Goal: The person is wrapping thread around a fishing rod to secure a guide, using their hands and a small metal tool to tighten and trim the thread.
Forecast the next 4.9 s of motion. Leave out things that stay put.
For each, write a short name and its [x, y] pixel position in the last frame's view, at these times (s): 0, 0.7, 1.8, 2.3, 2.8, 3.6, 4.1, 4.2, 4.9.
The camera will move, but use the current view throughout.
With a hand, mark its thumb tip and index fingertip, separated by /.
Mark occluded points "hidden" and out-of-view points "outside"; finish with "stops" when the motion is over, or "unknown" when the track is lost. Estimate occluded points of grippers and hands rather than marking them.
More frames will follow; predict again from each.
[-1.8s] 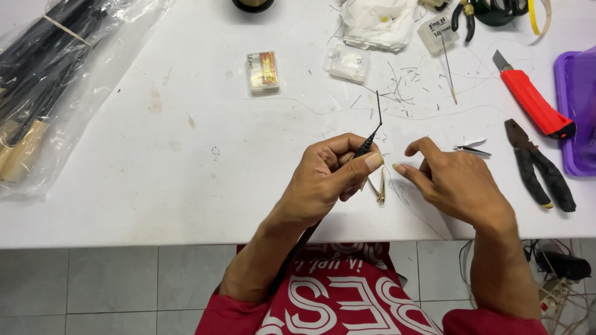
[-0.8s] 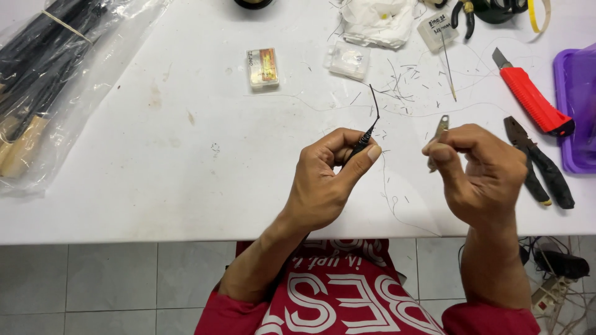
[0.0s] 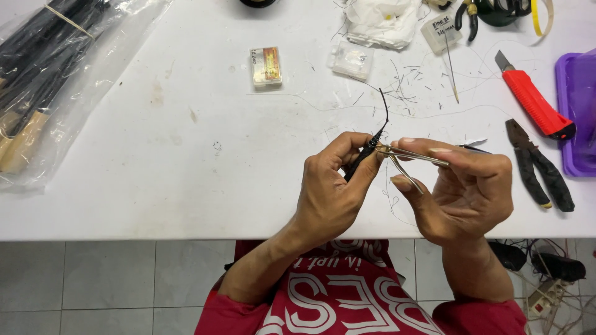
black telescopic fishing rod: [361, 156] [360, 156] [352, 149] [350, 142] [348, 146] [326, 137] [323, 136] [323, 135] [351, 148]
gold nail clipper: [402, 157] [397, 155] [446, 149] [440, 163] stops
thin wrapping thread: [391, 203] [390, 203] [400, 195] [408, 188] [403, 191] [434, 179] [402, 180] [395, 185] [386, 196]
left hand: [381, 151]/[382, 151] [379, 151]/[381, 151] [372, 149]/[372, 152] [369, 145]/[365, 153] [366, 150]/[369, 148] [345, 138]/[349, 137] [342, 137]/[344, 136] [343, 137]/[346, 137] [371, 151]/[371, 153]
right hand: [397, 180]/[444, 158] [393, 177]/[437, 155] [434, 157]/[448, 127] [508, 332]/outside [481, 330]/outside [553, 231]/[536, 240] unknown

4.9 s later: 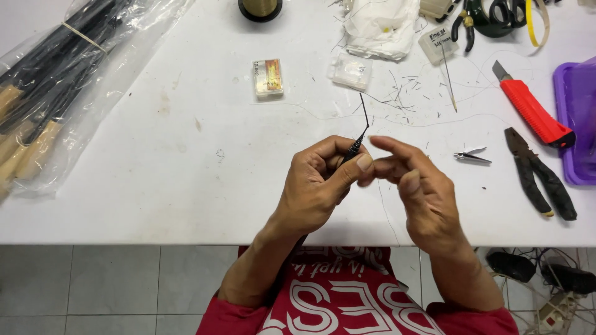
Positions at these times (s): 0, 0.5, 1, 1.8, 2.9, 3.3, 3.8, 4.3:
black telescopic fishing rod: [348, 156] [346, 157] [351, 160] [360, 159] [352, 162] [358, 163] [364, 166] [372, 170]
thin wrapping thread: [383, 203] [403, 169] [415, 170] [421, 168] [427, 182] stops
left hand: [367, 159]/[367, 161] [365, 164]/[362, 157] [361, 170]/[345, 164] [357, 163]/[365, 170] [359, 173]/[351, 165] [354, 172]/[365, 175] [360, 174]/[361, 180] [367, 177]/[372, 183]
right hand: [409, 177]/[378, 139] [421, 173]/[414, 179] [439, 173]/[434, 180] [444, 170]/[440, 178] [462, 194]/[461, 188] [455, 185]/[456, 179] [452, 183]/[452, 178] [445, 182]/[445, 179]

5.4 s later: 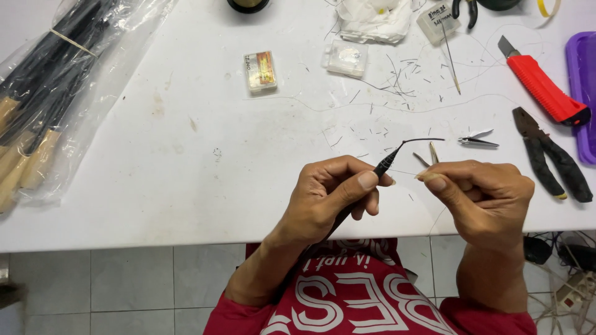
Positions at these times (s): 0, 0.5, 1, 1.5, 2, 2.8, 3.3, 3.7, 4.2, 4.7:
black telescopic fishing rod: [378, 171] [381, 177] [377, 180] [373, 176] [372, 178] [362, 168] [366, 173] [375, 174] [377, 183] [385, 189]
thin wrapping thread: [414, 175] [414, 168] [440, 178] [432, 175] [420, 143] [424, 180] [418, 179] [414, 180] [411, 176] [432, 182]
left hand: [371, 178]/[381, 184] [378, 188]/[386, 183] [386, 191]/[383, 176] [383, 183]/[379, 163] [377, 191]/[373, 168] [362, 183]/[362, 156] [367, 185]/[371, 159] [367, 181]/[382, 181] [380, 198]/[379, 170] [388, 202]/[387, 181]
right hand: [428, 177]/[428, 172] [429, 164]/[427, 161] [471, 176]/[462, 178] [447, 176]/[446, 177] [435, 135]/[433, 130] [441, 186]/[443, 182] [435, 181]/[435, 181] [426, 182]/[427, 181] [426, 172]/[423, 169] [459, 166]/[445, 176]

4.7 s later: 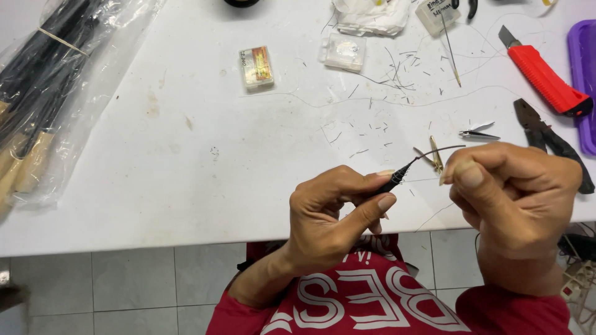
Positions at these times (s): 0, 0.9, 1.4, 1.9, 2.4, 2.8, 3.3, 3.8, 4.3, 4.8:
black telescopic fishing rod: [386, 188] [374, 180] [364, 176] [367, 175] [376, 176] [380, 182] [373, 175] [383, 178] [386, 169] [376, 187]
thin wrapping thread: [434, 180] [406, 183] [412, 186] [415, 181] [417, 183] [418, 186] [417, 190] [416, 187] [417, 188] [411, 186]
left hand: [388, 201]/[387, 179] [364, 189]/[378, 169] [375, 188]/[358, 174] [371, 193]/[361, 180] [371, 185]/[383, 179] [380, 196]/[383, 187] [378, 190]/[373, 176] [376, 184]/[395, 190] [377, 171]/[393, 192] [395, 201]/[382, 181]
right hand: [461, 163]/[447, 173] [421, 183]/[421, 178] [429, 190]/[429, 186] [435, 182]/[436, 177] [435, 186]/[436, 180] [435, 190]/[435, 181] [433, 198]/[431, 195] [433, 189]/[431, 183] [435, 194]/[433, 189] [424, 192]/[427, 182]

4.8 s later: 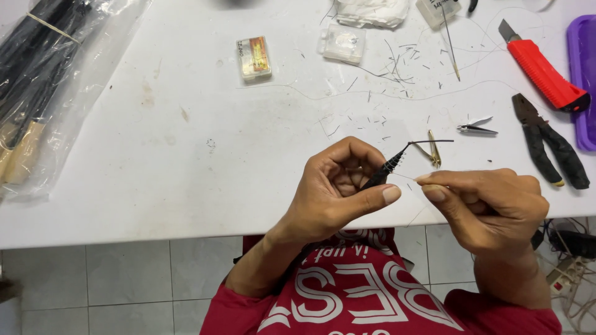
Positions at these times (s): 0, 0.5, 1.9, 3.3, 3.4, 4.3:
black telescopic fishing rod: [377, 179] [379, 168] [372, 166] [376, 174] [377, 173] [387, 180]
thin wrapping thread: [413, 179] [426, 179] [435, 175] [435, 175] [434, 178] [425, 181]
left hand: [396, 193]/[383, 173] [375, 181]/[375, 176] [372, 179]/[369, 176] [387, 188]/[378, 168] [386, 188]/[374, 174] [398, 197]/[389, 174]
right hand: [424, 185]/[428, 176] [437, 183]/[444, 175] [458, 179]/[465, 173] [452, 177]/[461, 173] [450, 178]/[459, 174] [433, 181]/[441, 176]

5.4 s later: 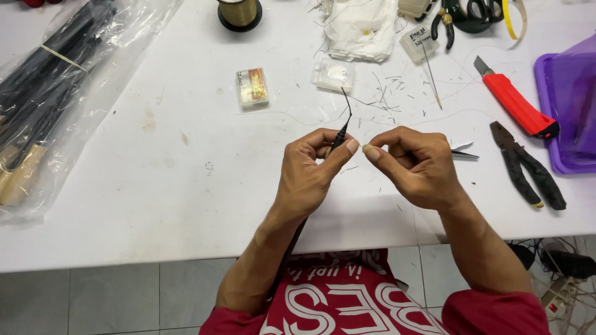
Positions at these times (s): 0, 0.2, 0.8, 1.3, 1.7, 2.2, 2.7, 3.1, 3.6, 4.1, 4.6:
black telescopic fishing rod: [335, 146] [324, 139] [311, 132] [318, 135] [324, 136] [325, 138] [323, 139] [321, 145] stops
long thin metal needle tool: [432, 77] [432, 77] [425, 67] [377, 80] [376, 79] [374, 79] [378, 80] [363, 146] [357, 145] stops
thin wrapping thread: [363, 147] [394, 172] [374, 181] [373, 178] [374, 180] [374, 180] [372, 181] [370, 178] [369, 179] [370, 180] [374, 181]
left hand: [356, 144]/[354, 143] [343, 138]/[343, 138] [329, 128]/[329, 135] [336, 133]/[334, 134] [341, 137]/[341, 138] [342, 137]/[341, 138] [340, 137]/[340, 140] [337, 137]/[335, 141] [335, 137]/[331, 135] stops
right hand: [371, 149]/[367, 150] [383, 115]/[376, 104] [419, 66]/[425, 70] [377, 80]/[379, 85] [375, 79]/[377, 84] [375, 78]/[376, 84] [380, 81]/[383, 87] [376, 150]/[382, 149] [367, 150]/[373, 150] stops

